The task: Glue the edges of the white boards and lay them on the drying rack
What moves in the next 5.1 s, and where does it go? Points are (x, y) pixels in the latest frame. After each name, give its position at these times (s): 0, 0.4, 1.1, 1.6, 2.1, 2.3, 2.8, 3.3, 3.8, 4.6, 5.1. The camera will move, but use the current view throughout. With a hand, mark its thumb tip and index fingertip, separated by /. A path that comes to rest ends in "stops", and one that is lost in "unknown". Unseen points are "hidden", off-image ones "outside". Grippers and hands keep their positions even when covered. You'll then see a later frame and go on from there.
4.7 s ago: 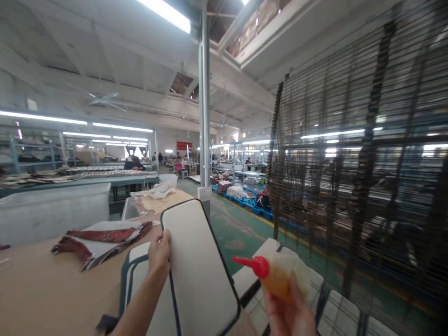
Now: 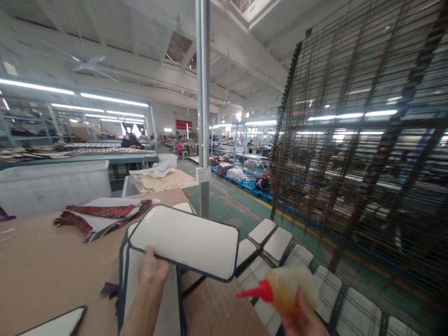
glue squeeze bottle with red nozzle: (288, 288) (247, 281) (257, 298) (305, 257) (301, 239) (306, 247) (321, 262) (335, 277) (343, 278) (318, 266) (301, 265)
long white board with dark trim: (186, 242) (210, 250) (202, 281) (199, 302) (192, 334) outside outside outside outside (198, 302) (193, 305)
left hand: (154, 245)/(158, 231) (181, 266)/(187, 247) (218, 233)/(217, 220) (213, 259)/(220, 251) (209, 278)/(218, 269) (207, 279)/(217, 268) (197, 285)/(212, 262) (196, 274)/(207, 254) (199, 266)/(209, 255) (196, 259)/(203, 248) (195, 259)/(201, 248)
right hand: (302, 279)/(294, 268) (258, 278)/(253, 268) (270, 290)/(258, 281) (322, 260)/(309, 248) (315, 241)/(301, 213) (320, 248)/(305, 219) (335, 267)/(312, 226) (353, 283)/(323, 233) (363, 287)/(330, 239) (329, 270)/(332, 249) (309, 268)/(313, 248)

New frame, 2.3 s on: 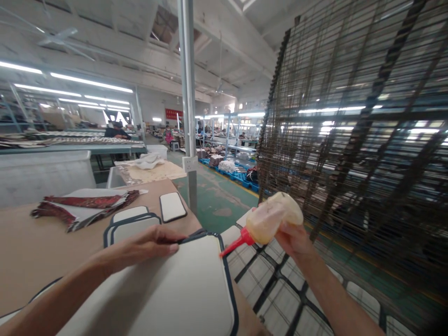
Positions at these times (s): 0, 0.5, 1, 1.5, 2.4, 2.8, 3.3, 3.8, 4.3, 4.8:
glue squeeze bottle with red nozzle: (270, 220) (279, 230) (288, 241) (293, 241) (279, 235) (265, 236) (253, 242) (249, 251) (249, 260) (250, 269)
long white board with dark trim: (165, 297) (160, 304) (158, 304) (160, 295) (179, 272) (173, 274) (166, 283) (162, 289) (159, 292) (165, 282)
left hand: (183, 249)/(194, 242) (174, 255)/(189, 237) (174, 247)/(186, 232) (177, 241)/(189, 232) (177, 237)/(185, 229) (176, 237)/(184, 229) (173, 235)/(181, 227) (174, 230)/(180, 224) (175, 225)/(180, 221) (176, 217)/(181, 216)
right hand: (279, 219)/(273, 198) (287, 233)/(277, 203) (298, 243)/(285, 209) (304, 245)/(289, 212) (286, 237)/(292, 222) (270, 237)/(277, 222) (259, 243)/(265, 224) (255, 252)/(256, 233) (252, 261)/(261, 229) (253, 273)/(256, 235)

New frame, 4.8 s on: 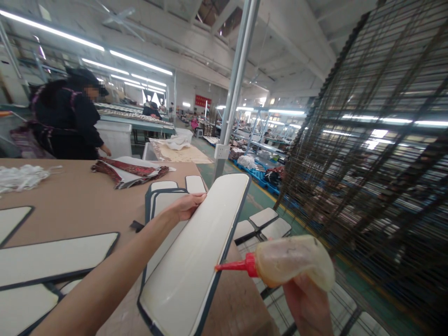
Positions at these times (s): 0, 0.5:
glue squeeze bottle with red nozzle: (289, 262) (289, 274)
long white board with dark trim: (197, 250) (202, 242)
right hand: (296, 266)/(296, 233) (296, 280)/(296, 247)

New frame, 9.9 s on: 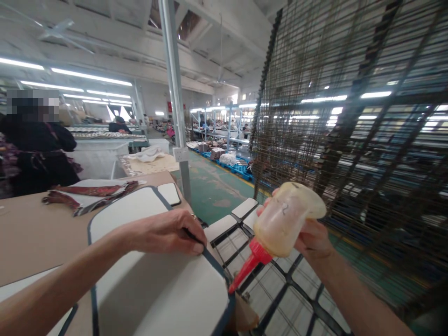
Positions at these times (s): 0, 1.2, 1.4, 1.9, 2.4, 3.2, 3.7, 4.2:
glue squeeze bottle with red nozzle: (284, 221) (250, 207) (246, 210) (240, 212) (241, 218) (243, 223) (245, 222) (231, 208)
long white board with dark trim: (154, 275) (126, 266) (123, 267) (124, 267) (124, 273) (120, 268) (144, 256) (154, 251)
left hand: (208, 252)/(200, 265) (170, 223)/(157, 232) (166, 226)/(154, 233) (166, 221)/(155, 230) (168, 219)/(158, 228) (163, 216)/(157, 225) (159, 214)/(156, 220) (153, 219)/(156, 227)
right hand: (296, 218)/(280, 197) (255, 208)/(258, 189) (251, 210)/(253, 192) (244, 211)/(249, 192) (247, 218)/(249, 202) (247, 224)/(248, 200) (248, 221)/(258, 204) (235, 208)/(245, 196)

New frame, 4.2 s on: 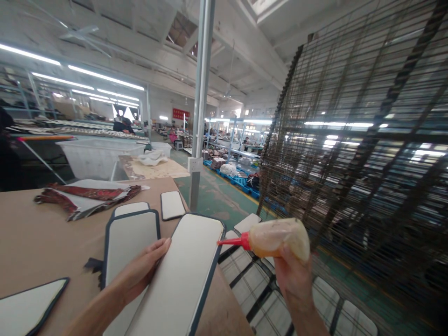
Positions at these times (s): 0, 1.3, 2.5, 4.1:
glue squeeze bottle with red nozzle: (276, 239) (260, 261) (260, 283) (285, 242)
long white board with dark trim: (178, 282) (157, 311) (153, 307) (184, 256)
left hand: (179, 242)/(177, 249) (173, 233)/(168, 241) (167, 221)/(166, 224) (167, 206)/(170, 209)
right hand: (283, 240)/(289, 226) (269, 262)/(265, 235) (269, 287)/(267, 257) (295, 245)/(289, 232)

